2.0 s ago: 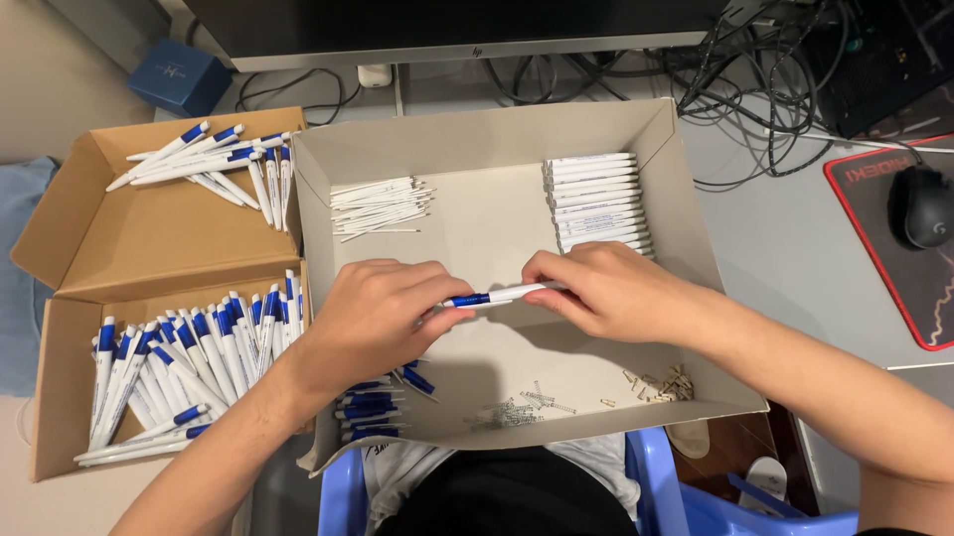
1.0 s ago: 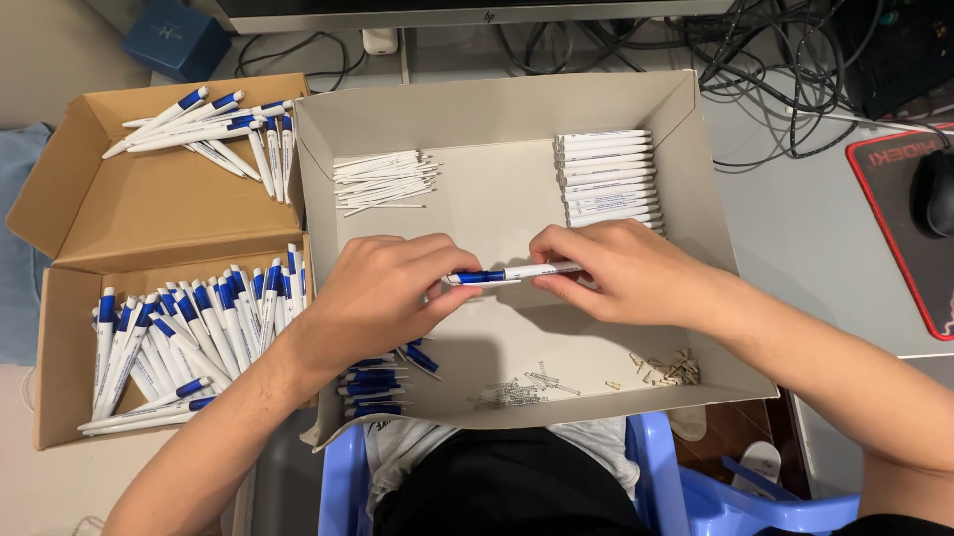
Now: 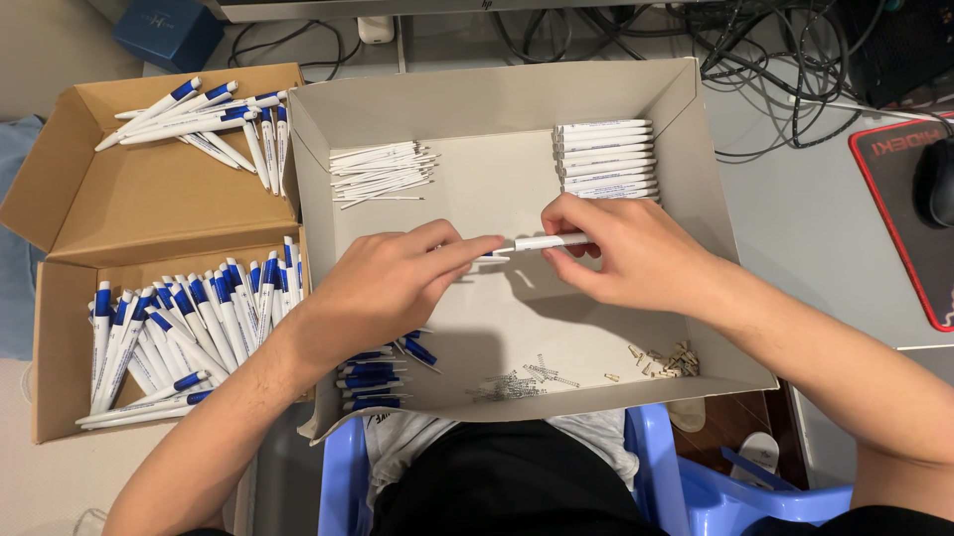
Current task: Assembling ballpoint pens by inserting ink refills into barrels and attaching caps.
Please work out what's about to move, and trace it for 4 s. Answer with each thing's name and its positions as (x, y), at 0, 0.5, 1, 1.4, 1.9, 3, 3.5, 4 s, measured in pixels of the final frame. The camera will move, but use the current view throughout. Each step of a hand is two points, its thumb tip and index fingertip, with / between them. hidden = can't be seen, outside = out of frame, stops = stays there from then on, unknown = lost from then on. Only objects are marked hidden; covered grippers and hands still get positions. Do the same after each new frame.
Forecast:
white pen barrel: (558, 240) (557, 238) (542, 260) (585, 227) (607, 174) hidden hidden hidden
blue pen cap with white clip: (483, 259) (449, 258) (446, 283) (387, 277) (348, 274) (361, 276) (371, 278) (345, 224)
thin white ink refill: (507, 249) (501, 252) (492, 272) (483, 246) (451, 240) (463, 251) (467, 264) (418, 198)
small metal spring: hidden hidden hidden (525, 241) (490, 231) (502, 243) (521, 262) hidden
left hand: (457, 258)/(496, 241) (451, 271)/(462, 254) (462, 278)/(469, 278) (411, 257)/(420, 265) (378, 261)/(392, 266) (393, 265)/(404, 270) (395, 268)/(408, 272) (357, 214)/(362, 217)
right hand: (557, 257)/(553, 239) (558, 253)/(554, 237) (543, 265)/(538, 260) (588, 232)/(573, 222) (614, 177)/(607, 170) (579, 191)/(583, 188) (534, 263)/(532, 271) (545, 341)/(540, 341)

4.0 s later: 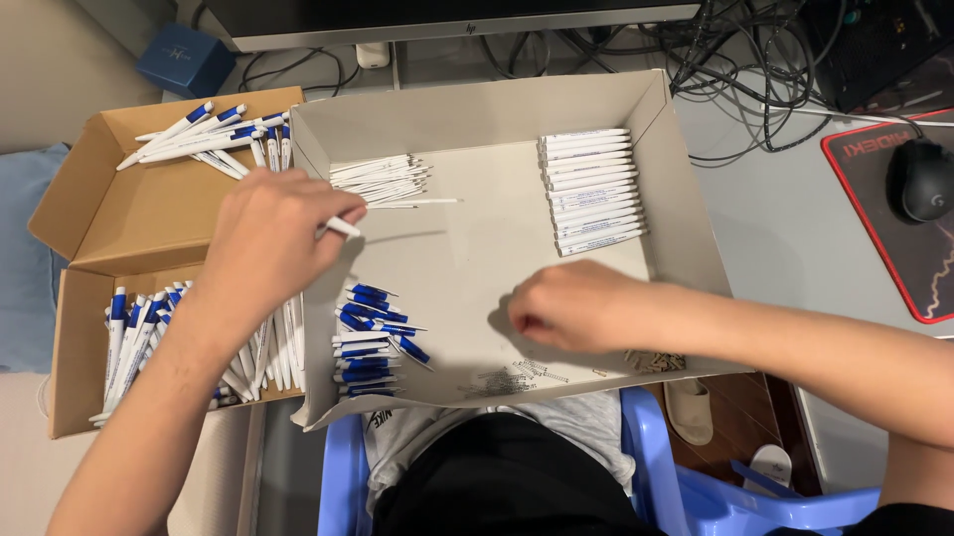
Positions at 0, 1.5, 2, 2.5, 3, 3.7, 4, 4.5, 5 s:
blue pen cap with white clip: (341, 226) (406, 229) hidden hidden hidden hidden hidden hidden hidden
thin white ink refill: (408, 201) hidden (376, 212) stops
small brass-colored pen part: hidden hidden (386, 229) hidden hidden (521, 269) hidden hidden hidden
left hand: (352, 217)/(357, 220) (395, 240)/(395, 228) (356, 358)/(353, 346) (378, 225)/(373, 219) (386, 216)/(389, 222) (510, 280)/(512, 266) (340, 250)/(340, 251) (270, 298)/(257, 275) (269, 298)/(262, 272)
right hand: (532, 335)/(528, 336) (518, 271)/(516, 286) (531, 281)/(531, 294) (536, 280)/(534, 296) (534, 281)/(530, 292) (530, 273)/(514, 284) (597, 320)/(593, 327) (675, 326)/(669, 348) (662, 353)/(685, 350)

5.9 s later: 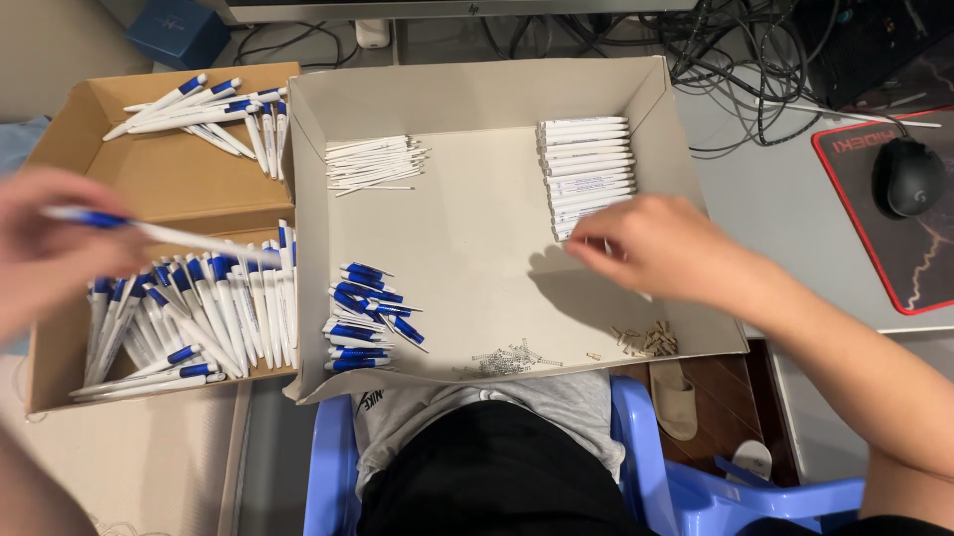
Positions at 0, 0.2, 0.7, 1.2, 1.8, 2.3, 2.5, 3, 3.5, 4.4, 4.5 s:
white and blue ballpoint pen: (161, 234) (249, 184) (485, 247) (490, 250) (493, 259) (493, 262) (494, 259) (494, 259) (497, 257) (499, 269) (499, 268)
left hand: (150, 244)/(133, 212) (214, 212)/(175, 172) (448, 274)/(453, 250) (449, 274)/(459, 253) (458, 281)/(468, 267) (455, 287)/(464, 276) (453, 281)/(458, 274) (452, 282)/(447, 279) (454, 282)/(456, 270) (452, 282)/(453, 286) (453, 282)/(454, 286)
right hand: (575, 247)/(576, 250) (582, 172)/(563, 177) (521, 235)/(503, 235) (522, 244)/(526, 261) (528, 250)/(545, 266) (522, 256)/(547, 273) (523, 254)/(550, 273) (522, 256)/(548, 272) (525, 253)/(540, 268) (519, 259)/(535, 276) (522, 262)/(533, 276)

